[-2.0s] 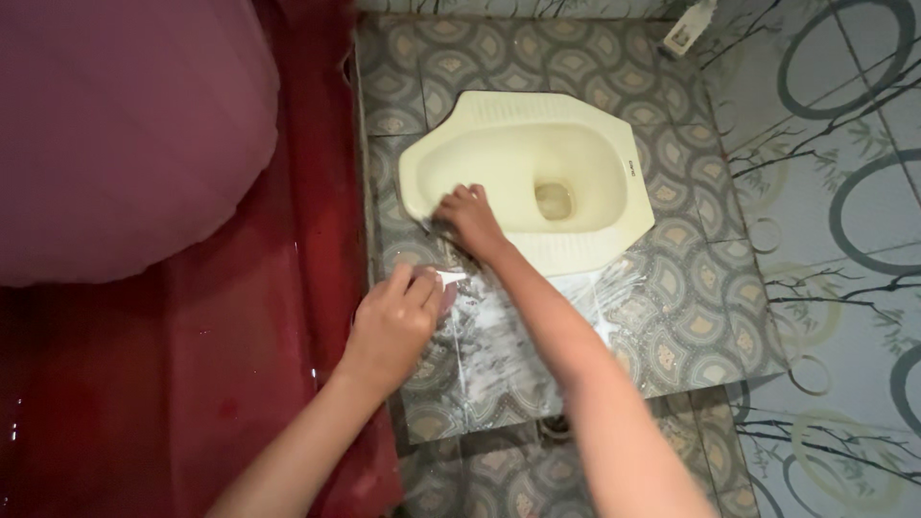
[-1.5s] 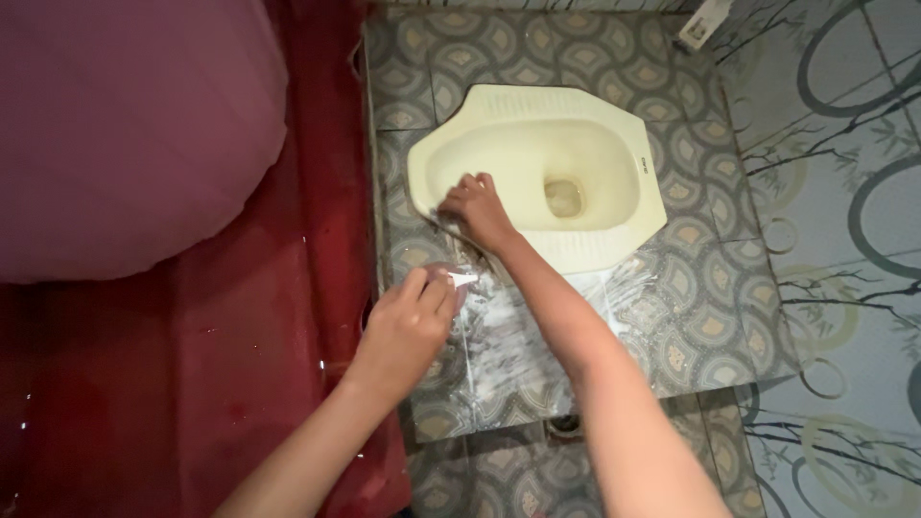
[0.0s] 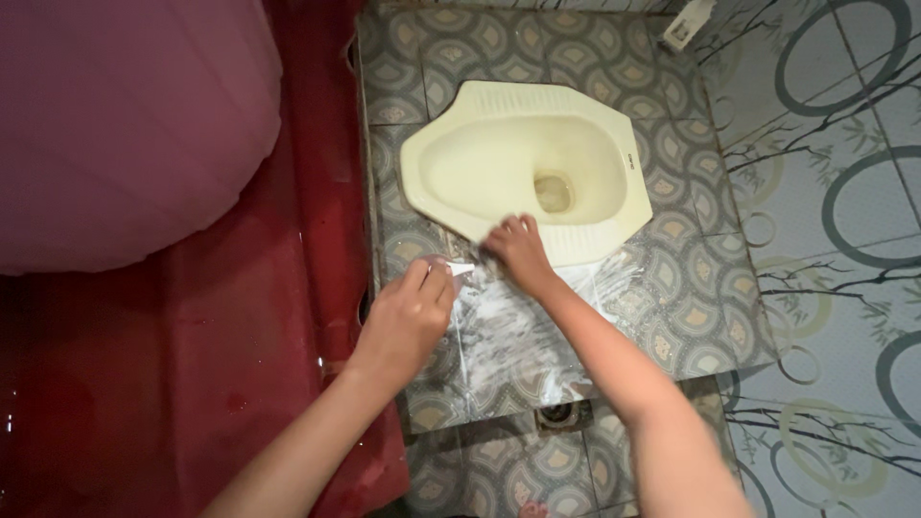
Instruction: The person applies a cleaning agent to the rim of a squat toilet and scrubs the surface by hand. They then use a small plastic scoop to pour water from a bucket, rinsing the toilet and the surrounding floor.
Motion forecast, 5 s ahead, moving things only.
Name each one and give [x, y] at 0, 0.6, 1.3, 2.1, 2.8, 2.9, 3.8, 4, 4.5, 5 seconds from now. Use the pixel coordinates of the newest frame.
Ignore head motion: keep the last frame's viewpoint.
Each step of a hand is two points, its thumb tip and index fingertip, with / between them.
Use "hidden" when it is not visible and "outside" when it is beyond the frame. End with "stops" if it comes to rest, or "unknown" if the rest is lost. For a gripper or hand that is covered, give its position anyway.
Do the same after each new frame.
small dark scouring pad: [486, 253] [506, 264] [408, 208] [472, 222] [542, 241] [508, 254] [502, 329] [489, 352] [434, 350] [379, 347]
left hand: [436, 303]/[445, 277] [441, 303]/[448, 285] [436, 313]/[448, 287] [436, 316]/[448, 296] [435, 319]/[447, 290] [436, 319]/[451, 292] [476, 286]/[475, 269] [483, 291]/[478, 269] [459, 318]/[446, 286] outside
right hand: [493, 255]/[483, 247] [522, 272]/[505, 262] [424, 206]/[408, 202] [483, 230]/[481, 224] [559, 257]/[557, 248] [527, 271]/[524, 265] [520, 306]/[522, 293] [516, 320]/[519, 305] [477, 352]/[489, 319] [349, 467]/[369, 427]

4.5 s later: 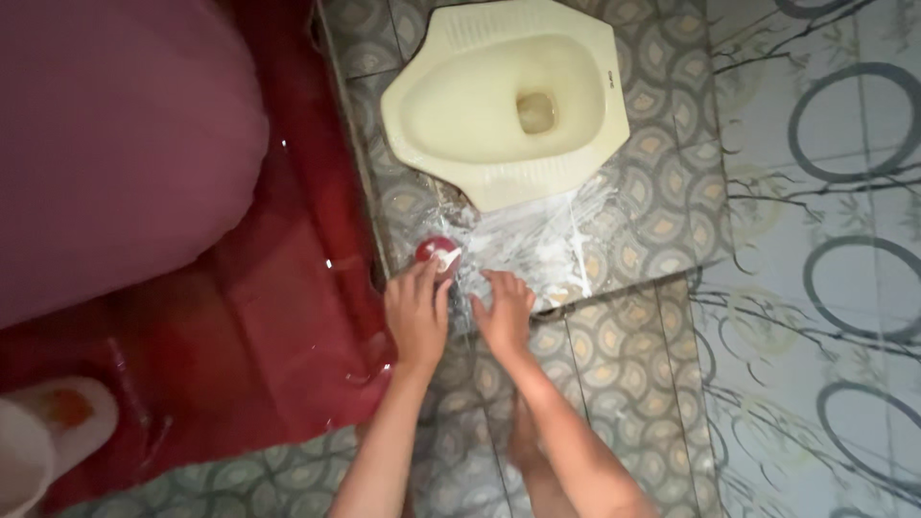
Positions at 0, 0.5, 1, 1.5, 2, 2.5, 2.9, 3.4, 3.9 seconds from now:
small dark scouring pad: [484, 273] [458, 285] stops
light pink plastic water scoop: [20, 458] [20, 458] [20, 458] [20, 458] [91, 356] [272, 406] [357, 446] [381, 471] [403, 493]
left hand: [446, 281]/[435, 258] [271, 461]/[259, 439] outside outside outside [191, 510]/[201, 511] outside outside outside
right hand: [470, 298]/[481, 272] [372, 380]/[384, 355] [169, 499]/[213, 437] [26, 495]/[73, 429] outside/[24, 495] outside outside outside outside/[342, 516]

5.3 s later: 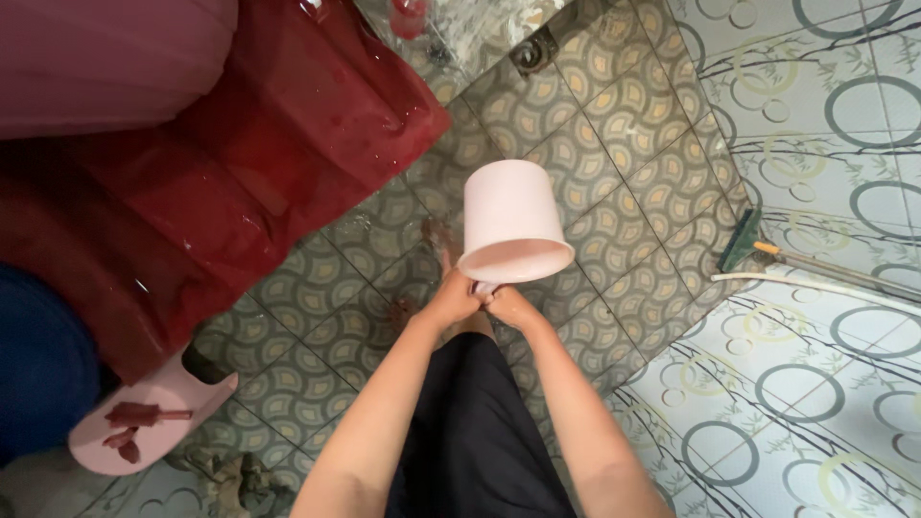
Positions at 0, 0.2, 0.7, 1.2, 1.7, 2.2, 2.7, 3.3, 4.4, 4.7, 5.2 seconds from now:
light pink plastic water scoop: [512, 223] [545, 230] [595, 274] [514, 248] [515, 241] [512, 251] [486, 321] outside outside outside hidden
left hand: [489, 297]/[493, 264] [466, 276]/[483, 247] [487, 259]/[498, 258] [443, 274]/[452, 270] [409, 285]/[421, 309] [354, 378]/[362, 377] [298, 486]/[318, 487] outside outside outside unknown
right hand: [476, 300]/[471, 291] [469, 292]/[469, 284] [485, 314]/[489, 306] [505, 324]/[509, 316] [503, 318]/[518, 303] [509, 331]/[499, 312] [507, 369]/[494, 380] outside outside outside unknown

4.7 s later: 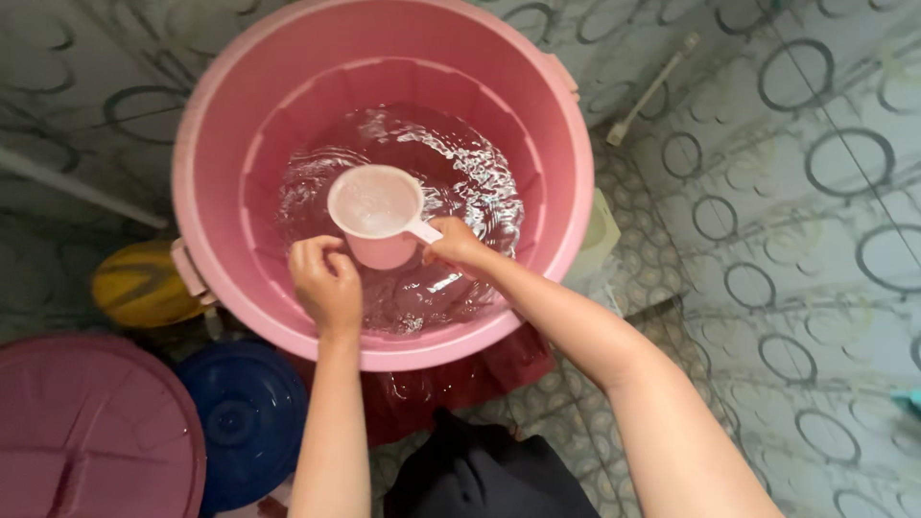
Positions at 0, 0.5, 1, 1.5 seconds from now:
light pink plastic water scoop: [377, 213] [583, 198] [688, 354] [606, 394]
left hand: [332, 256]/[334, 248] [369, 290]/[379, 283] [585, 406]/[594, 397] [568, 377]/[575, 372]
right hand: [428, 261]/[419, 243] [629, 305]/[628, 274] [697, 439]/[705, 425] [606, 447]/[614, 444]

